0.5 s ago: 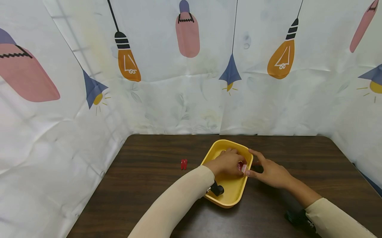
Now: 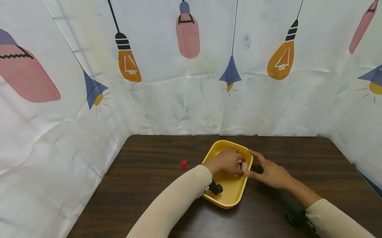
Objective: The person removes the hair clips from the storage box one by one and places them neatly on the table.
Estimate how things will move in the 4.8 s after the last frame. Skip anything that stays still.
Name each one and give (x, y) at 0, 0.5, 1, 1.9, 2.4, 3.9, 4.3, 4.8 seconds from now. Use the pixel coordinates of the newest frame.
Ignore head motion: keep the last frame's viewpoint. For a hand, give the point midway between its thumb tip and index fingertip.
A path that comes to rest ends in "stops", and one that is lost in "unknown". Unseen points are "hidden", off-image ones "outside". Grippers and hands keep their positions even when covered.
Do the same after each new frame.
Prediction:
light pink hair clip: (244, 167) (239, 160) (232, 154) (212, 148) (200, 150) (183, 160) (180, 162) (180, 163)
left hand: (240, 170) (234, 164) (228, 157) (208, 150) (196, 152) (178, 163) (174, 164) (174, 165)

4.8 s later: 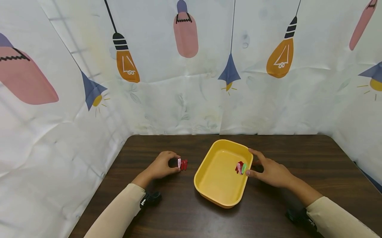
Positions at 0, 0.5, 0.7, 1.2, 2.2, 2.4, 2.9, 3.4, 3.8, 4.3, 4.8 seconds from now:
left hand: (174, 165) (174, 166) (174, 166) (174, 160) (198, 151) (203, 150) (215, 149) (226, 150) (229, 154) (235, 159) (237, 164)

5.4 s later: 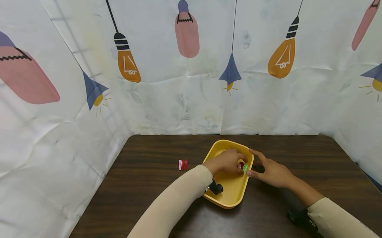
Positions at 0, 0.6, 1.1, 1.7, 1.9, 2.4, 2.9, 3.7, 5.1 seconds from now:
green hair clip: (245, 169) (245, 169) (244, 168) (241, 162) (238, 161) (231, 156) (221, 151) (203, 149) (186, 158)
left hand: (241, 170) (241, 172) (242, 173) (237, 166) (234, 166) (226, 159) (216, 154) (200, 151) (181, 160)

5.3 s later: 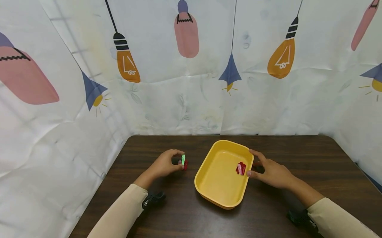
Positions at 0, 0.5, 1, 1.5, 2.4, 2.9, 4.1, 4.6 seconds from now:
green hair clip: (183, 159) (177, 162) (176, 163) stops
left hand: (178, 161) (172, 164) (171, 165) (171, 167) (170, 167) (173, 163) (202, 154) (214, 152)

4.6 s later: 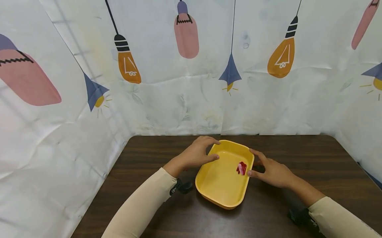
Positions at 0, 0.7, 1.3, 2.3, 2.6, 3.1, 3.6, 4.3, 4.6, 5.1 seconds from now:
red hair clip: (244, 169) (244, 169) (244, 169) (244, 169) (244, 169) (244, 169) (243, 168) (239, 160) (236, 157) (229, 153)
left hand: (215, 152) (227, 153) (234, 161) (240, 171) (241, 172) (241, 173) (241, 172) (235, 165) (232, 161) (226, 156)

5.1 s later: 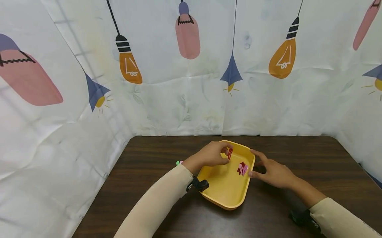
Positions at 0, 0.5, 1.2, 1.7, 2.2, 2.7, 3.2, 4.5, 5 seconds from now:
red hair clip: (230, 153) (222, 150) (206, 149) (199, 152) (193, 155) (187, 159) (181, 160) (174, 166) (175, 166)
left hand: (227, 156) (218, 153) (201, 151) (194, 154) (188, 157) (181, 161) (176, 163) (168, 168) (169, 168)

